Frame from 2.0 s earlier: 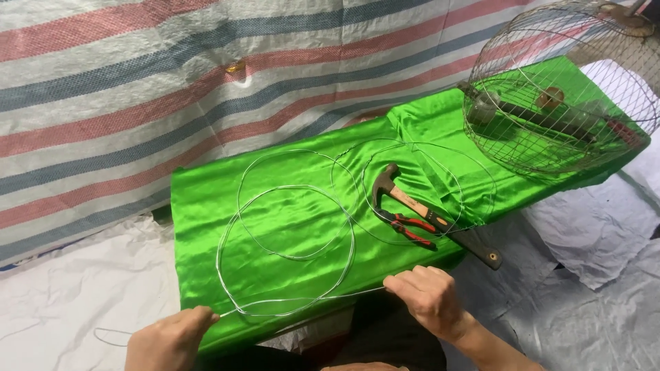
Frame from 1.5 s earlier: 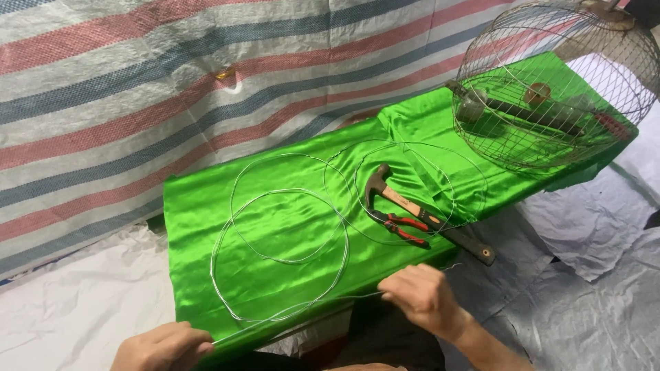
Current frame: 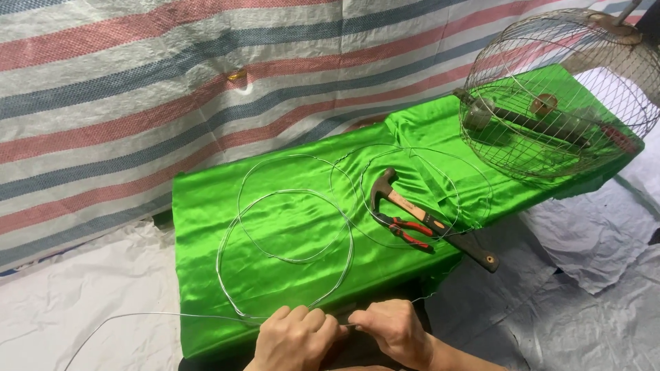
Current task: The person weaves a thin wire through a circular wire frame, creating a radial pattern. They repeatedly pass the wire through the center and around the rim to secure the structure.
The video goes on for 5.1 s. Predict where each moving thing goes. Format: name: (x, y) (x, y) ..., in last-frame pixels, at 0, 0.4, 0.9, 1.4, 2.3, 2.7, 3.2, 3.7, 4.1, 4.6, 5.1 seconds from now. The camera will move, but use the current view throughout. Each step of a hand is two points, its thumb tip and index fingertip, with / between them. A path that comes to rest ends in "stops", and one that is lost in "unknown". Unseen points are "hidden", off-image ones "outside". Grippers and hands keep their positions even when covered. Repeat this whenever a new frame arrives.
long thin silver wire: (201, 316) (200, 323) (203, 320) (203, 322) (212, 332) (185, 328) (203, 310) (90, 215) (157, 224) (172, 206) (164, 188)
left hand: (340, 321)/(319, 329) (337, 320)/(318, 331) (291, 306)/(275, 311) (172, 352)/(184, 346) (260, 329)/(258, 330) (172, 341)/(179, 338) (176, 316)/(177, 315) (10, 207)/(27, 221) (172, 234)/(152, 219) (318, 275)/(309, 262) (357, 272)/(362, 259)
right hand: (357, 323)/(353, 323) (352, 320)/(352, 316) (361, 301)/(358, 298) (397, 279)/(393, 272) (326, 353)/(321, 324) (378, 292)/(358, 278) (410, 268)/(388, 256) (423, 245)/(412, 233) (387, 264)/(379, 262) (369, 244)/(360, 243) (347, 229)/(339, 225)

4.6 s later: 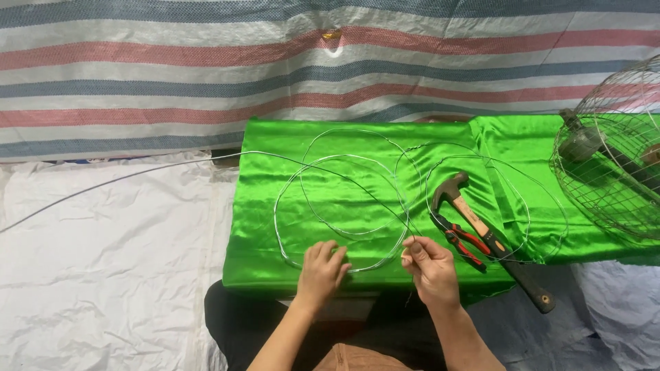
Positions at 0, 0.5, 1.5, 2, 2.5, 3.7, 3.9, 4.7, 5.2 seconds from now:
long thin silver wire: (237, 155) (236, 136) (238, 126) (236, 174) (257, 179) (224, 144) (220, 166) (187, 251) (197, 231)
thin open wire loop: (356, 182) (356, 182) (356, 182) (359, 185) (353, 189) (378, 151) (377, 156) (328, 167) (329, 184)
left hand: (350, 262)/(344, 246) (393, 270)/(402, 259) (393, 282)/(400, 284) (386, 222)/(388, 220) (368, 222)/(376, 219) (343, 164)/(346, 175) (334, 176)/(341, 185) (276, 246)/(279, 243) (284, 234)/(294, 244)
right hand: (414, 247)/(405, 244) (400, 226)/(392, 220) (400, 256)/(392, 257) (429, 234)/(425, 231) (393, 241)/(388, 236) (388, 253)/(383, 249) (380, 250)/(374, 245) (377, 258)/(370, 251) (380, 252)/(373, 247)

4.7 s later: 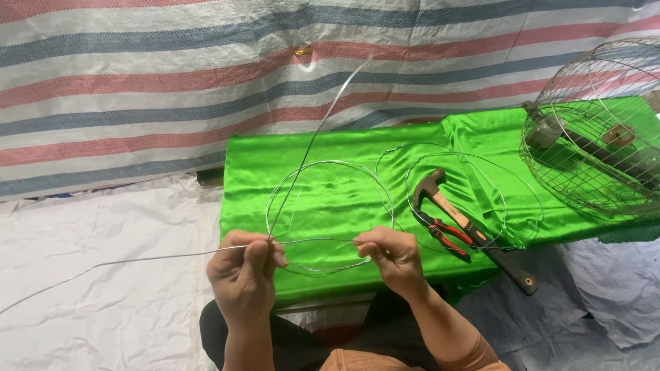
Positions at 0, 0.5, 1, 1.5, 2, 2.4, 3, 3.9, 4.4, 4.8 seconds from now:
long thin silver wire: (175, 257) (185, 239) (199, 243) (227, 268) (227, 290) (253, 301) (273, 298) (305, 340) (308, 321) (316, 335)
thin open wire loop: (304, 165) (309, 183) (347, 200) (364, 225) (339, 230) (346, 245) (366, 253) (391, 252) (405, 265) (383, 248)
left hand: (261, 245)/(265, 242) (270, 235)/(281, 244) (291, 261)/(296, 274) (330, 299)/(332, 311) (337, 287)/(347, 294) (362, 305)/(374, 289) (399, 313)/(408, 305) (425, 331)/(427, 314) (423, 340)/(431, 332) (399, 314)/(407, 311)
right hand: (361, 250)/(354, 245) (365, 245)/(358, 242) (362, 233)/(356, 231) (339, 214)/(333, 212) (315, 240)/(308, 217) (353, 249)/(346, 226) (383, 246)/(399, 221) (409, 244)/(406, 228) (422, 258)/(414, 243) (389, 263)/(381, 251)

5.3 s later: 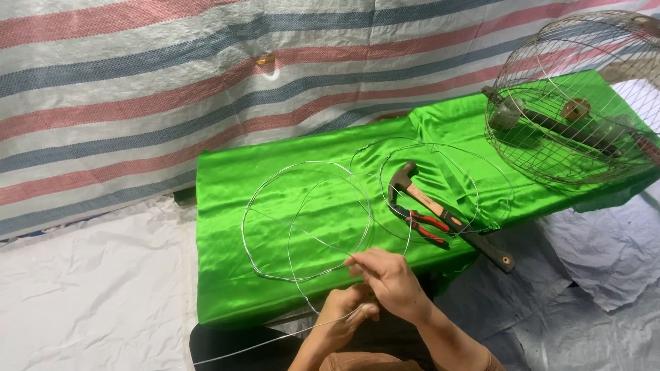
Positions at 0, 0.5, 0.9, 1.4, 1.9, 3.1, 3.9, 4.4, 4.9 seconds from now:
long thin silver wire: (289, 335) (282, 328) (280, 329) (279, 329) (324, 341) (269, 305) (324, 269) (222, 239) (219, 218)
thin open wire loop: (349, 247) (343, 248) (336, 248) (334, 248) (327, 248) (293, 255) (286, 261) (287, 194) (286, 199)
left hand: (379, 309)/(379, 306) (376, 299)/(377, 291) (364, 302)/(367, 298) (364, 297)/(363, 287) (368, 299)/(355, 289) (350, 291)/(349, 295) (324, 257)/(335, 254) (306, 226)/(315, 226) (304, 217)/(310, 223)
right hand: (353, 271)/(346, 263) (354, 262)/(346, 254) (350, 261)/(342, 254) (347, 266)/(344, 260) (337, 265)/(332, 262) (341, 264)/(336, 265) (332, 307)/(336, 302) (348, 299)/(354, 258) (337, 302)/(325, 281)

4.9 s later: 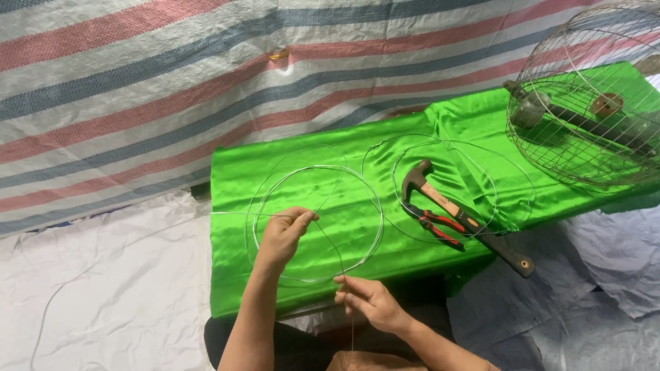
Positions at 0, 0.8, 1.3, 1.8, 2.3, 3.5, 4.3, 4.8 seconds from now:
long thin silver wire: (227, 213) (218, 210) (223, 216) (236, 221) (236, 219) (268, 219) (262, 215) (274, 199)
thin open wire loop: (294, 196) (302, 188) (301, 186) (291, 191) (286, 198) (285, 186) (278, 185) (281, 177)
thin wire loop with kinked end: (429, 189) (429, 189) (429, 189) (429, 189) (429, 189) (430, 188) (466, 170) (427, 265)
left hand: (311, 214)/(318, 220) (313, 204)/(316, 205) (316, 218)/(317, 206) (302, 230)/(297, 217) (293, 222)/(292, 221) (333, 271)/(336, 275) (318, 256)/(324, 260) (333, 230)/(338, 232)
right hand: (344, 300)/(332, 279) (368, 306)/(353, 297) (374, 300)/(363, 295) (376, 303)/(364, 297) (375, 304)/(364, 300) (433, 236)/(433, 231) (518, 223)/(524, 219) (461, 348)/(460, 335)

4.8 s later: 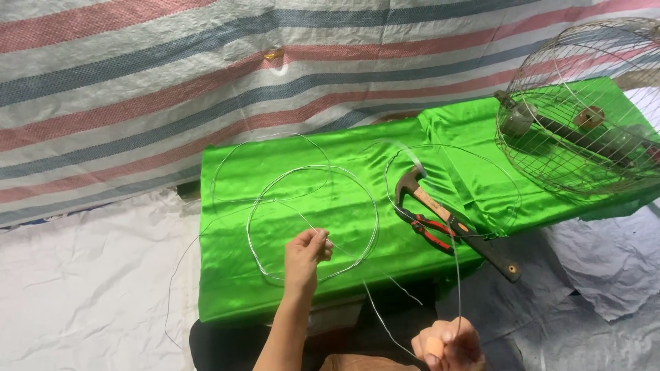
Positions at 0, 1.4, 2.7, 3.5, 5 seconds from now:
long thin silver wire: (263, 202) (275, 211) (274, 232) (267, 234) (275, 226)
thin open wire loop: (271, 180) (259, 191) (236, 217) (186, 264) (287, 183)
thin wire loop with kinked end: (418, 268) (384, 249) (388, 266) (417, 263) (360, 242)
left hand: (323, 234)/(327, 236) (341, 249)/(341, 255) (354, 263)/(353, 270) (373, 241)/(367, 259) (293, 246)/(301, 230)
right hand: (448, 349)/(448, 337) (346, 309)/(345, 289) (333, 236)/(347, 238) (356, 221)/(358, 229) (385, 234)/(387, 239)

